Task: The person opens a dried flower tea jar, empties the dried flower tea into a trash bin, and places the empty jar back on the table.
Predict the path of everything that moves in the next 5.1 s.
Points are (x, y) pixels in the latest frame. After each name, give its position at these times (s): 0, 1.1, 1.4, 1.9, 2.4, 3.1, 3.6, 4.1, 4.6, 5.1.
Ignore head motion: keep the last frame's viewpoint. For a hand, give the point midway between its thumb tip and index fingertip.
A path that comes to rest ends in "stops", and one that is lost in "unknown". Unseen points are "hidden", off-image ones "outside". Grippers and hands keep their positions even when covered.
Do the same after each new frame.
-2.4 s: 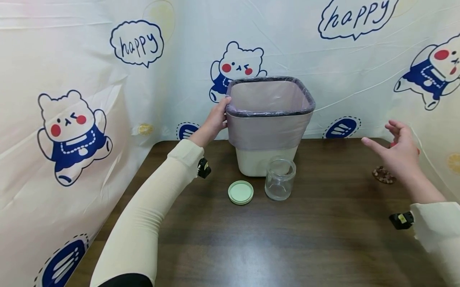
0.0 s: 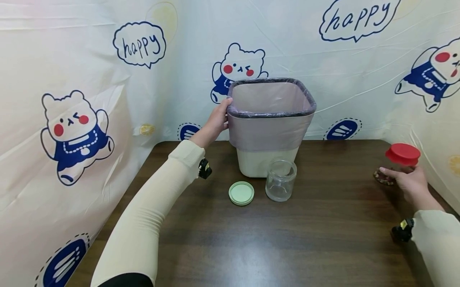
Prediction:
clear jar of dried flower tea: (391, 170) (391, 170) (392, 169) (391, 170) (386, 171) (377, 171) (364, 170) (354, 171) (346, 175) (338, 180)
red screw lid: (403, 154) (404, 154) (404, 154) (404, 155) (397, 155) (388, 155) (374, 154) (364, 156) (354, 159) (346, 163)
right hand: (384, 164) (388, 164) (384, 163) (384, 163) (378, 166) (367, 166) (355, 167) (348, 168) (338, 172) (332, 177)

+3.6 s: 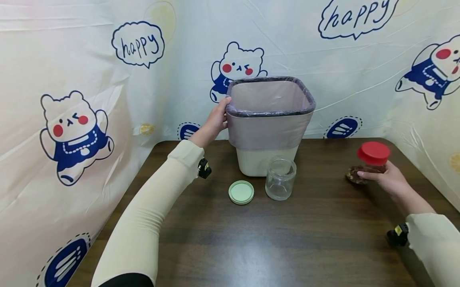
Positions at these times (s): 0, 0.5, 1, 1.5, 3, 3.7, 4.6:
clear jar of dried flower tea: (363, 169) (353, 170) (344, 173) (336, 178) (308, 196) (298, 203) (285, 209)
red screw lid: (374, 152) (363, 154) (353, 157) (345, 161) (316, 178) (304, 184) (290, 190)
right hand: (355, 165) (348, 167) (338, 171) (331, 176) (306, 194) (295, 199) (281, 205)

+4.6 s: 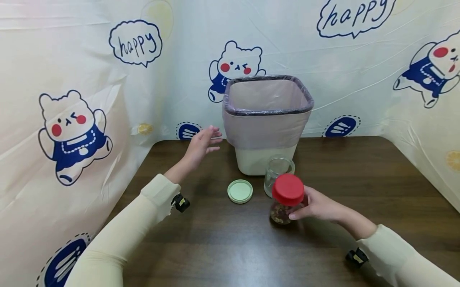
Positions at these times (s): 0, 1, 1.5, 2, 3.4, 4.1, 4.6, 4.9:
clear jar of dried flower tea: (284, 208) (271, 212) (268, 211) (266, 211) (263, 213) stops
red screw lid: (288, 189) (274, 192) (270, 192) (268, 191) (264, 194) stops
left hand: (209, 128) (235, 166) (248, 183) (253, 188) (260, 194) stops
right hand: (279, 204) (266, 205) (261, 205) (260, 204) (257, 207) (257, 210) (256, 211) (254, 208)

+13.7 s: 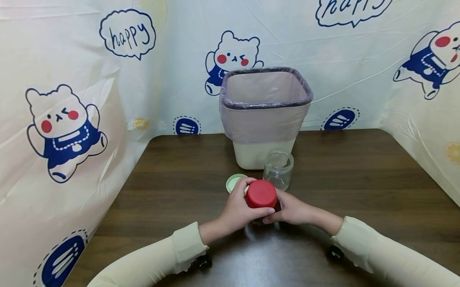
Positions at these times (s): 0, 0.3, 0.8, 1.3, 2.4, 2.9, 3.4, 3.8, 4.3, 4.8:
clear jar of dried flower tea: (260, 214) (260, 213) (261, 215) (261, 213) (261, 214) (261, 215) (261, 215) (261, 212) (267, 204) (278, 196)
red screw lid: (261, 195) (262, 194) (262, 195) (263, 194) (262, 195) (263, 196) (263, 195) (261, 189) (253, 180) (247, 176)
left hand: (259, 195) (261, 196) (261, 197) (261, 196) (259, 197) (260, 197) (261, 196) (258, 189) (252, 177) (246, 172)
right hand: (253, 209) (254, 209) (255, 210) (255, 209) (255, 210) (255, 212) (256, 212) (256, 212) (260, 202) (271, 196)

